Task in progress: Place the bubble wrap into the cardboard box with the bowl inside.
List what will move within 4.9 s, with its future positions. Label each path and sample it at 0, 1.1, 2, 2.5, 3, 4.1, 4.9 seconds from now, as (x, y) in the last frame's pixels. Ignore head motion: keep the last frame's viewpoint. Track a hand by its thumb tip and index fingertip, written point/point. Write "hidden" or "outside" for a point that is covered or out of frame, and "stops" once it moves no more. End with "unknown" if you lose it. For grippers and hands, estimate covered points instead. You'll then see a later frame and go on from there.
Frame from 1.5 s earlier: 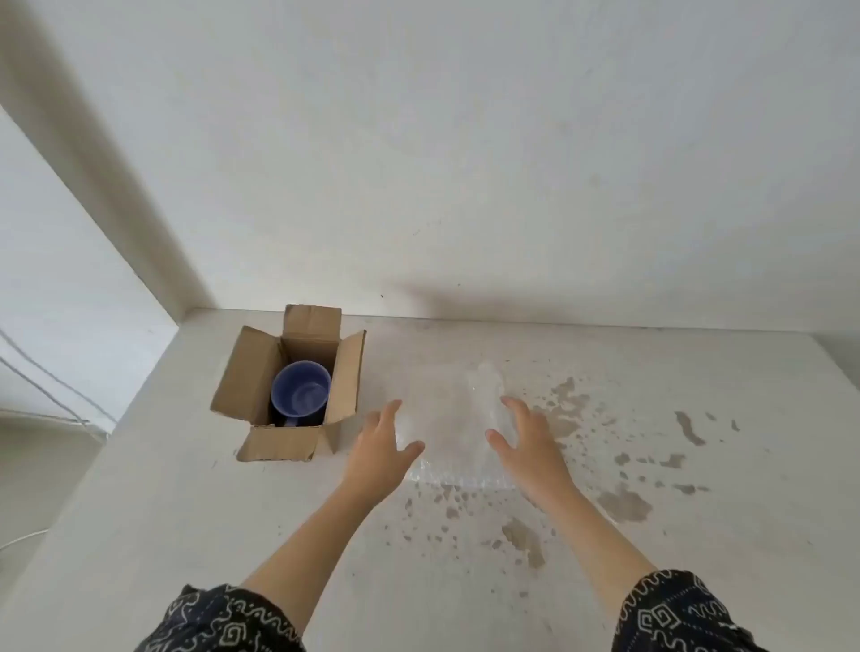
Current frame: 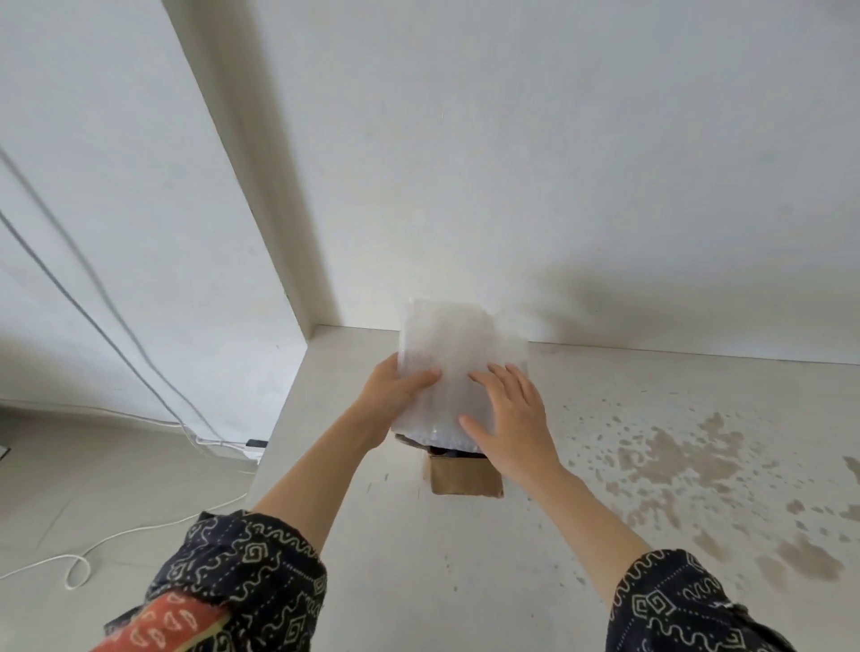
clear bubble wrap: (454, 374) (430, 342) (465, 387) (453, 401) (459, 403) (456, 407) (453, 412)
small brown cardboard box: (464, 464) (464, 464) (464, 464) (464, 464) (464, 464) (458, 417) (459, 415)
left hand: (441, 371)/(438, 364) (420, 337)/(443, 342) (450, 415)/(444, 402) (440, 441)/(436, 430) (439, 415)/(448, 401) (437, 453)/(438, 367) (439, 453)/(443, 368)
right hand: (461, 410)/(472, 367) (452, 354)/(471, 332) (466, 404)/(486, 381) (461, 415)/(481, 428) (480, 407)/(466, 392) (470, 445)/(447, 369) (473, 439)/(448, 369)

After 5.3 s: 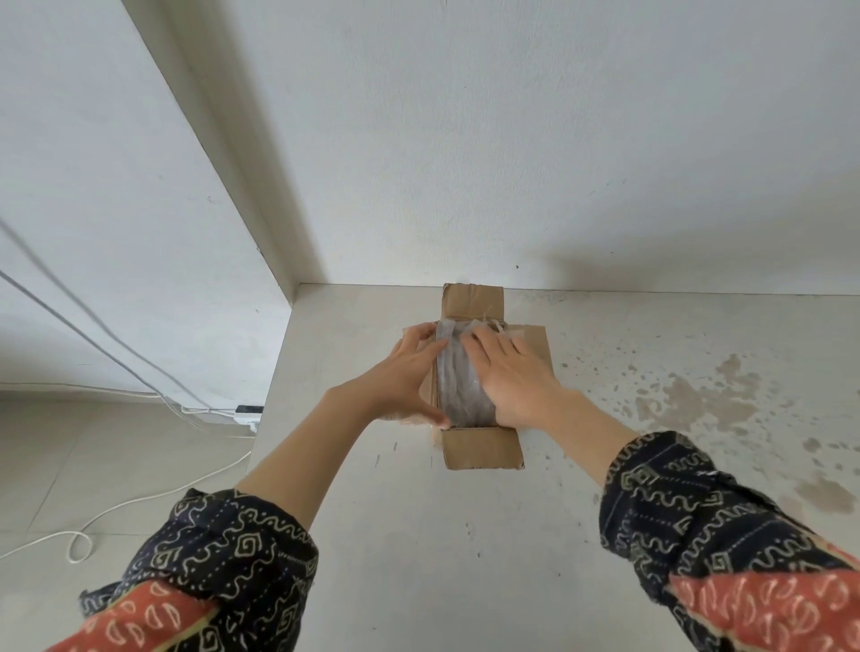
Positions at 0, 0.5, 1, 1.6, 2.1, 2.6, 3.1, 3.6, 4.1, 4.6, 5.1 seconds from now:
clear bubble wrap: (464, 376) (459, 374) (463, 369) (454, 366) (456, 374) (462, 376) (450, 379) (466, 371) (467, 374) (481, 380) (483, 377)
small brown cardboard box: (476, 382) (474, 380) (476, 378) (476, 374) (476, 378) (480, 375) (472, 375) (484, 377) stops
left hand: (454, 426)/(451, 331) (454, 427)/(446, 329) (455, 425)/(443, 327) (456, 389)/(426, 323) (438, 397)/(436, 396) (443, 398)/(441, 396) (434, 403)/(432, 398) (447, 400)/(446, 399) (450, 400)/(450, 400) (452, 398)/(453, 395) (450, 406)/(453, 402)
right hand: (491, 401)/(462, 329) (471, 408)/(473, 324) (454, 414)/(472, 331) (444, 409)/(451, 336) (446, 415)/(452, 336) (449, 410)/(450, 336) (440, 407)/(442, 351) (456, 403)/(481, 331) (456, 418)/(469, 342) (511, 377)/(486, 327) (508, 379)/(509, 370)

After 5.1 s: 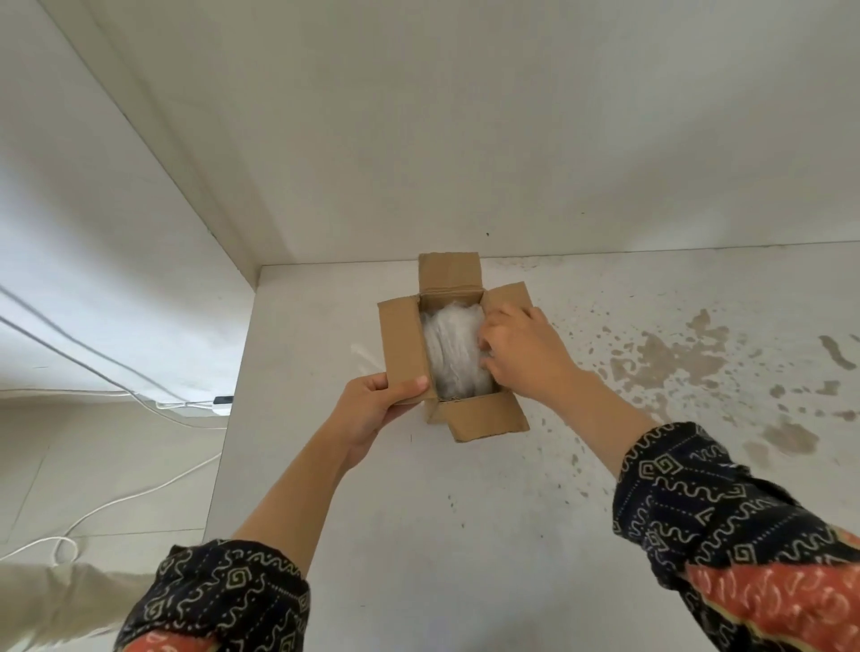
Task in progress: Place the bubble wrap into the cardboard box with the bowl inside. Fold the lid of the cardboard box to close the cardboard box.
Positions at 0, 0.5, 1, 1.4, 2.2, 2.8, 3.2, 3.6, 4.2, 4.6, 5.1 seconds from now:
clear bubble wrap: (457, 350) (443, 344) (434, 343) (441, 357) (446, 359) (452, 346) (448, 348) (457, 350) (461, 357) stops
left hand: (423, 381)/(428, 377) (419, 385)/(424, 379) (421, 383)/(424, 379) (423, 384)/(426, 381) (353, 325)/(327, 365) (430, 274)/(411, 243) (437, 287)/(437, 284) (434, 293)/(436, 285) (432, 325)/(436, 317) (459, 344)/(442, 322) (455, 377)/(441, 313)
right hand: (482, 350)/(483, 340) (472, 363)/(450, 354) (438, 362)/(438, 299) (448, 395)/(420, 315) (448, 368)/(443, 334) (453, 373)/(444, 330) (429, 370)/(435, 305) (445, 371)/(447, 307) (483, 439)/(460, 373) (464, 368)/(476, 345) (488, 322)/(468, 300)

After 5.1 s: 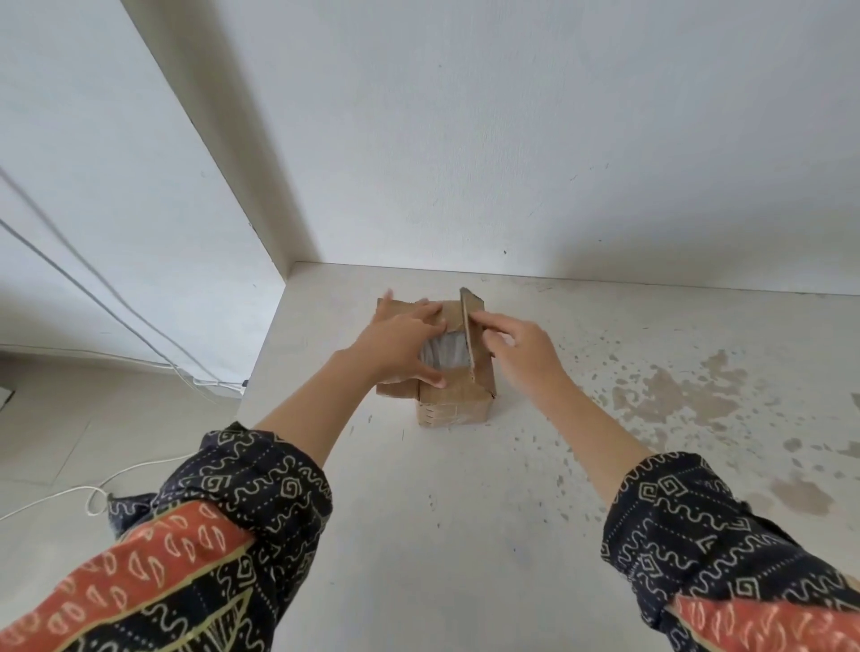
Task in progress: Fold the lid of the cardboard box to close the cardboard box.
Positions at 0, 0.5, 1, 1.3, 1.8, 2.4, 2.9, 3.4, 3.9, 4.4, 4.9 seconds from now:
left hand: (448, 381)/(445, 320) (412, 312)/(380, 283) (366, 385)/(388, 385) (414, 384)/(420, 364) (439, 363)/(424, 319) (447, 375)/(434, 307) (452, 375)/(436, 304) (452, 362)/(430, 303) (449, 353)/(411, 314) (450, 353)/(414, 316) (433, 354)/(420, 337)
right hand: (485, 332)/(470, 310) (461, 357)/(460, 322) (462, 356)/(463, 322) (458, 361)/(474, 328) (463, 366)/(482, 327) (463, 367)/(481, 326) (457, 339)/(478, 335) (455, 327)/(475, 334) (460, 323)/(469, 333) (481, 352)/(483, 335) (487, 350)/(488, 337)

